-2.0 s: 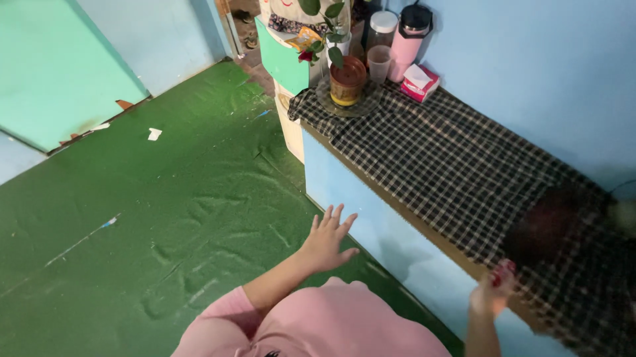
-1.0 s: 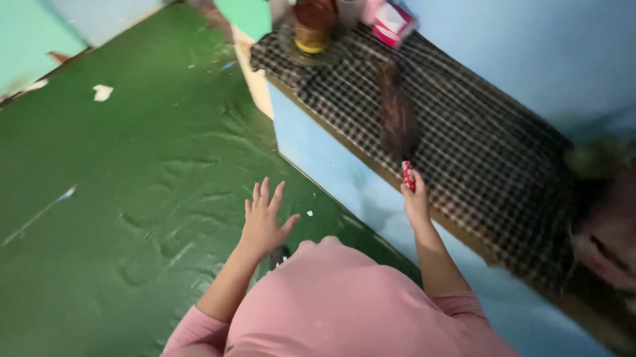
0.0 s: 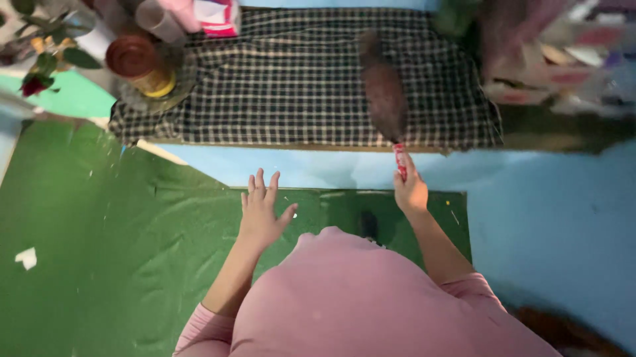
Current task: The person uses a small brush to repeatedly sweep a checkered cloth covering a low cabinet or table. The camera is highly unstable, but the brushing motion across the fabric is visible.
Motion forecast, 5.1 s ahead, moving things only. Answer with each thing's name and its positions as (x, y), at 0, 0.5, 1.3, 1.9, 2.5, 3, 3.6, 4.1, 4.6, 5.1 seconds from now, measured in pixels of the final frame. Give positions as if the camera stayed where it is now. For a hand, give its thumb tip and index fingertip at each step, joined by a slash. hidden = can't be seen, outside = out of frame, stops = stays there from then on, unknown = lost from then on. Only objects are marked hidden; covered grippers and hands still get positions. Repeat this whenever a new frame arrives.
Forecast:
brown feather duster with red handle: (387, 102) (320, 55) (382, 76) (434, 126) (307, 62) (257, 110) (396, 72) (350, 129) (438, 61) (305, 109)
left hand: (297, 207)/(276, 172) (268, 215)/(233, 195) (282, 214)/(254, 185) (313, 217)/(299, 180) (281, 206)/(249, 183) (270, 223)/(233, 207) (275, 221)/(250, 193) (313, 219)/(301, 180) (325, 192)/(307, 158) (321, 185)/(293, 159)
right hand: (396, 173)/(404, 155) (343, 109)/(343, 90) (399, 137)/(405, 128) (420, 189)/(422, 183) (348, 116)/(348, 104) (317, 146)/(307, 133) (393, 134)/(398, 121) (378, 191)/(379, 174) (430, 127)/(440, 113) (362, 141)/(356, 133)

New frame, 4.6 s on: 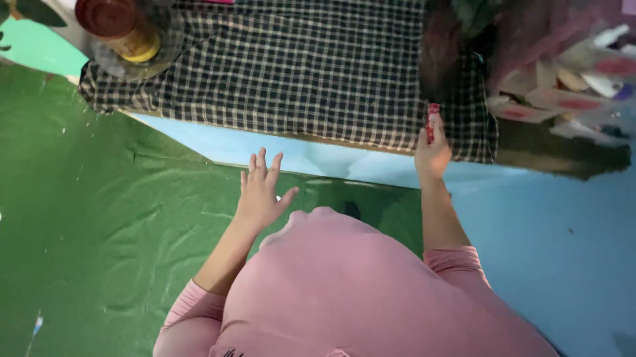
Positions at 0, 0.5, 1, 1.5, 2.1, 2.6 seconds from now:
brown feather duster with red handle: (439, 58) (288, 93) (375, 70) (384, 78) (366, 93) (366, 93)
left hand: (296, 191)/(280, 153) (292, 184)/(265, 151) (295, 189)/(274, 153) (305, 208)/(293, 168) (310, 195)/(294, 155) (406, 155)/(403, 108)
right hand: (421, 130)/(433, 116) (345, 139)/(340, 129) (377, 149)/(387, 122) (387, 158)/(396, 140) (489, 89)/(530, 52) outside

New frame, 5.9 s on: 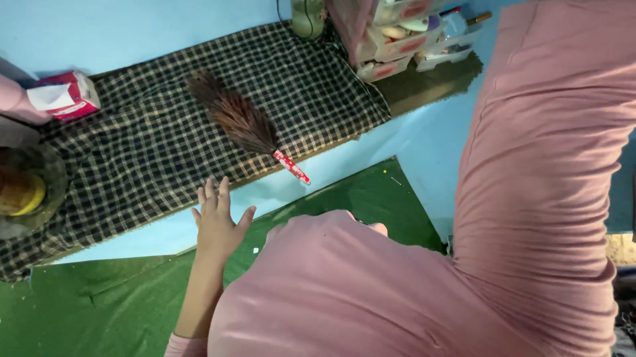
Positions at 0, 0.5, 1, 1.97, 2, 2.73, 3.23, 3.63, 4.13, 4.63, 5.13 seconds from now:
brown feather duster with red handle: (246, 125) (246, 125) (246, 125) (246, 125) (246, 125) (138, 166) (189, 133) (213, 126) (219, 135) (184, 166) (145, 126)
left hand: (255, 209)/(224, 178) (254, 216)/(221, 186) (257, 213)/(219, 188) (246, 189)/(203, 177) (243, 188)/(199, 177) (200, 287)/(154, 276) (163, 349)/(112, 340) (171, 344)/(123, 333) (210, 301)/(173, 279) (224, 241)/(188, 224) (218, 251)/(175, 252)

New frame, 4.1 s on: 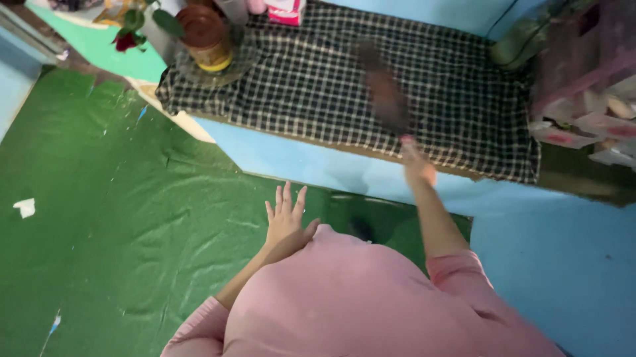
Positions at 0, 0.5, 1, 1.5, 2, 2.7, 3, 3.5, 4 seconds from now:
brown feather duster with red handle: (388, 99) (348, 104) (344, 55) (325, 52) (330, 67) (357, 35) (342, 73) (345, 81) (338, 64)
left hand: (316, 221)/(303, 184) (353, 184)/(338, 151) (346, 189)/(318, 165) (356, 205)/(324, 191) (330, 205)/(293, 196) (352, 178)/(314, 166) (358, 165)/(323, 151) (366, 146)/(331, 129) (366, 117)/(335, 94)
right hand: (409, 142)/(409, 139) (378, 160)/(377, 151) (369, 106)/(367, 91) (359, 100)/(355, 86) (381, 88)/(378, 75) (400, 67)/(398, 56) (397, 82)/(390, 71) (396, 82)/(390, 70) (388, 75)/(381, 62)

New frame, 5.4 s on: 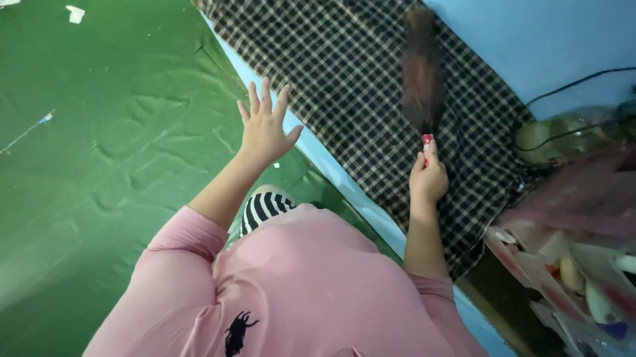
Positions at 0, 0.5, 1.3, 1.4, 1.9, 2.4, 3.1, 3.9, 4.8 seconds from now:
brown feather duster with red handle: (423, 87) (416, 83) (371, 62) (321, 74) (353, 59) (290, 107) (423, 146) (410, 184) (325, 34)
left hand: (300, 129)/(287, 86) (308, 133)/(297, 86) (248, 140)/(217, 100) (241, 139)/(206, 100) (219, 144)/(179, 110) (211, 126)/(185, 79) (183, 123)/(174, 73) (167, 143)/(164, 95) (148, 123)/(118, 76)
right hand: (419, 154)/(429, 141) (413, 154)/(421, 140) (377, 125)/(383, 113) (354, 134)/(357, 126) (361, 104)/(367, 87) (338, 155)/(340, 138) (389, 201)/(397, 204) (362, 233)/(370, 233) (325, 106)/(332, 85)

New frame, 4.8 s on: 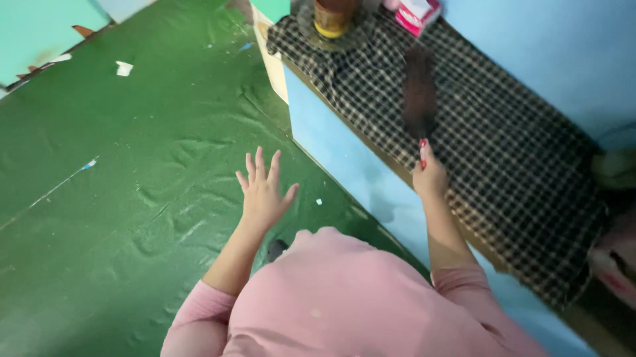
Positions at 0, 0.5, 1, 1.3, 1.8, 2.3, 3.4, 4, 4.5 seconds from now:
brown feather duster with red handle: (419, 101) (388, 99) (500, 144) (420, 158) (477, 244) (401, 144) (411, 154) (489, 112) (466, 109)
left hand: (297, 187)/(277, 151) (283, 189)/(255, 157) (273, 182)/(252, 146) (282, 189)/(273, 150) (298, 215)/(300, 176) (255, 204)/(247, 166) (261, 198)/(254, 159) (296, 151)/(283, 112) (303, 147)/(295, 109)
right hand: (419, 159)/(427, 141) (409, 156)/(410, 139) (456, 189)/(464, 186) (415, 225)/(420, 221) (415, 279)/(434, 274) (384, 207)/(393, 195) (391, 222)/(407, 209) (445, 169)/(465, 161) (430, 166)/(448, 158)

